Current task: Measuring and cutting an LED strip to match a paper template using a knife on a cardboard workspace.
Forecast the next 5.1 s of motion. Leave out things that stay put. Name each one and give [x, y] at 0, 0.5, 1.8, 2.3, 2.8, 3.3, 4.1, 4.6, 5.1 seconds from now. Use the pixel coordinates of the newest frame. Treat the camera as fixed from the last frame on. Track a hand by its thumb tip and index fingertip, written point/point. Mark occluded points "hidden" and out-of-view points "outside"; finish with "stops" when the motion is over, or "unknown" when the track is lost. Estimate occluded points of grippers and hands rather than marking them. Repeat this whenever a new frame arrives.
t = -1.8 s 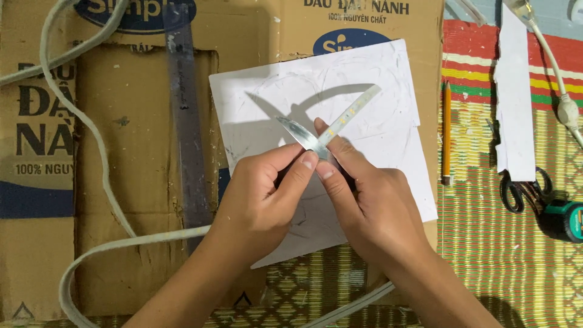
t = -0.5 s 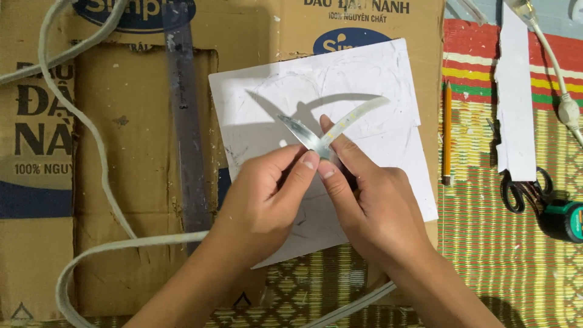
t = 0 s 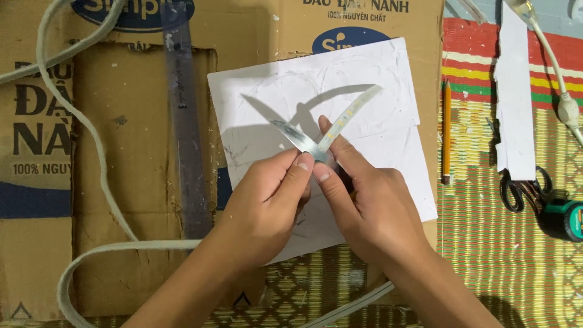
left hand: [310, 158]/[295, 195] [311, 160]/[301, 199] [312, 156]/[292, 200] [318, 169]/[300, 201] [316, 165]/[302, 200] [312, 162]/[298, 198] [315, 163]/[305, 201] [315, 163]/[303, 201] [315, 166]/[308, 202]

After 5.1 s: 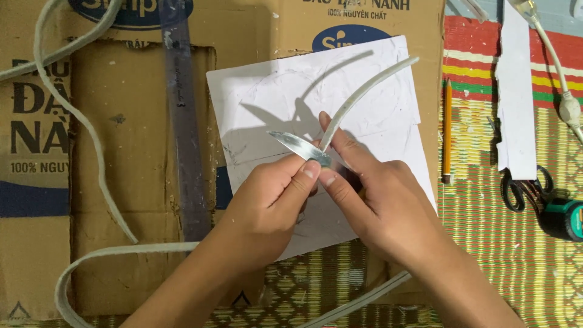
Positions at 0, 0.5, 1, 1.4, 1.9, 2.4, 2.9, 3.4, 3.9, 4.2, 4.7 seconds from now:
left hand: [314, 165]/[308, 201] [313, 160]/[297, 198] [317, 163]/[296, 202] [317, 163]/[299, 203] [312, 162]/[294, 200] [314, 161]/[288, 197] [311, 161]/[290, 197] [312, 162]/[302, 199] [313, 162]/[293, 198] [314, 161]/[292, 203] [314, 161]/[287, 198]
right hand: [322, 173]/[320, 115] [323, 170]/[317, 117] [324, 172]/[319, 120] [326, 175]/[317, 121] [324, 173]/[318, 118] [324, 169]/[316, 120] stops

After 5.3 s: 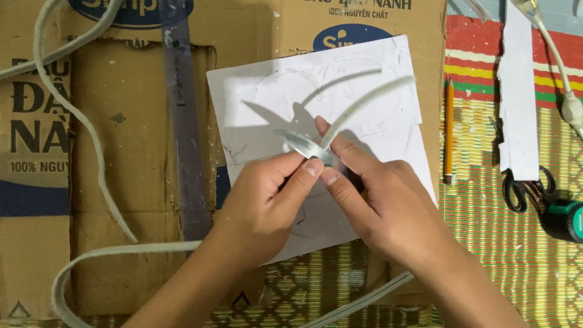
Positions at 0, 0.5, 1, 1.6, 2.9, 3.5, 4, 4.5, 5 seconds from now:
knife with yellow handle: [333, 162] [331, 163] [334, 163] [334, 164] [335, 168] [325, 164] [333, 146] [336, 158] [326, 167]
long white LED strip: [326, 141] [324, 141] [325, 141] [327, 142] [328, 145] [321, 148] [299, 146] [302, 151] [300, 154]
left hand: [316, 163]/[292, 200] [313, 161]/[286, 200] [314, 161]/[281, 195] [315, 159]/[285, 199] [315, 163]/[292, 201] [307, 157]/[300, 197] [291, 152]/[307, 176] [295, 158]/[305, 182] [297, 163]/[296, 192]
right hand: [325, 172]/[314, 121] [319, 170]/[314, 126] [318, 167]/[313, 124] [320, 167]/[312, 125] [319, 172]/[312, 127] [317, 171]/[315, 146] [338, 160]/[331, 175] [340, 161]/[345, 197] [330, 170]/[336, 203]

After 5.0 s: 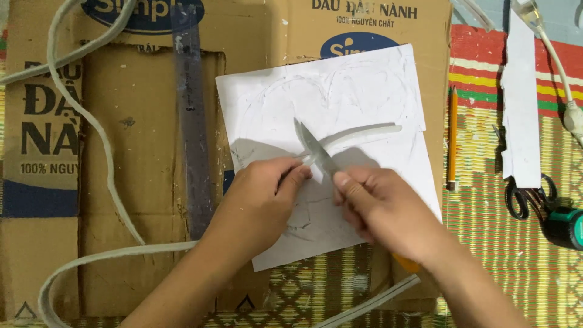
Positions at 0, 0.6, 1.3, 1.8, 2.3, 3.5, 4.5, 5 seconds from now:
knife with yellow handle: [332, 172] [330, 167] [336, 166] [336, 166] [334, 164] [333, 164] [340, 160] [332, 162]
left hand: [305, 168]/[304, 197] [307, 171]/[300, 203] [306, 173]/[294, 205] [306, 171]/[300, 205] [307, 171]/[301, 205] [305, 170]/[304, 203] [301, 181]/[310, 193] [277, 198]/[275, 215]
right hand: [337, 175]/[342, 208] [334, 173]/[341, 207] [338, 172]/[347, 206] [339, 171]/[343, 203] [337, 170]/[347, 204] [335, 169]/[344, 204] [340, 165]/[341, 196] [340, 167]/[327, 196]

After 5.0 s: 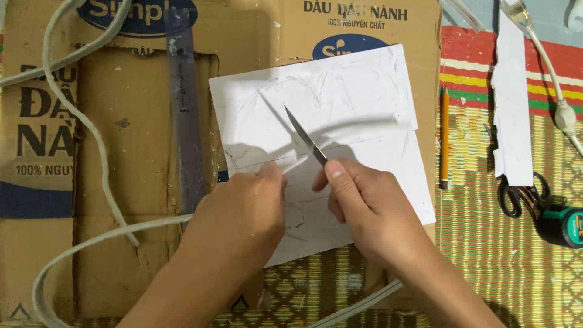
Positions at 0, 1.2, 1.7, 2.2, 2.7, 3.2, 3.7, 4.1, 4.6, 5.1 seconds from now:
knife with yellow handle: [323, 160] [315, 174] [399, 145] [315, 168] [349, 157] [391, 145] [380, 144] [363, 146] [349, 152] [324, 163]
long white LED strip: [293, 166] [288, 165] [322, 170] [301, 166] [301, 165] [317, 168] [310, 176] [299, 164] stops
left hand: [269, 197]/[268, 213] [263, 198]/[270, 204] [315, 189]/[295, 205] [275, 191]/[277, 197] [272, 187]/[276, 192] [304, 185]/[293, 196] [301, 186]/[283, 200] [288, 180]/[272, 205] [291, 175]/[277, 199] [291, 174]/[279, 202]
right hand: [331, 166]/[319, 195] [322, 172]/[334, 218] [356, 157]/[355, 149] [323, 167]/[326, 217] [357, 159]/[377, 204] [365, 137]/[353, 163] [362, 144]/[360, 195] [366, 155]/[375, 193] [357, 170]/[349, 189] [328, 173]/[334, 209]

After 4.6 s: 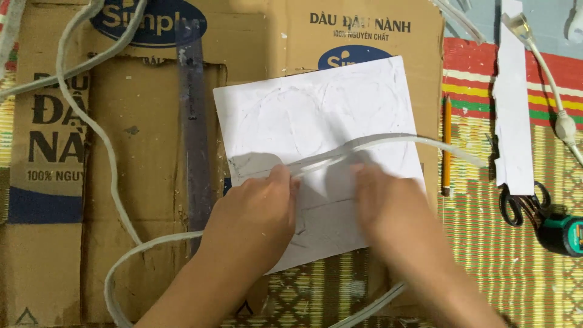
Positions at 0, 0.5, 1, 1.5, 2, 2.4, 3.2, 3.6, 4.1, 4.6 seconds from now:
knife with yellow handle: [353, 160] [328, 170] [326, 170] [357, 161] [358, 163] [392, 159] [341, 164] [344, 163] [334, 169] [342, 165]
long white LED strip: [303, 169] [301, 172] [301, 170] [301, 171] [301, 168] [315, 174] [304, 170] [312, 167] [307, 170] [314, 164]
left hand: [297, 183]/[282, 205] [296, 181]/[284, 209] [281, 191]/[281, 203] [292, 180]/[282, 207] [298, 182]/[284, 207] [302, 184]/[287, 201] [294, 185]/[276, 205] [289, 187]/[301, 165] [307, 181]/[283, 190] [297, 174]/[302, 165]
right hand: [361, 178]/[353, 196] [333, 181]/[338, 216] [334, 185]/[328, 199] [356, 171]/[357, 198] [354, 173]/[354, 192] [360, 161]/[359, 171] [344, 178]/[342, 202] [346, 169]/[340, 199] [335, 172]/[326, 201] [342, 172]/[331, 199]

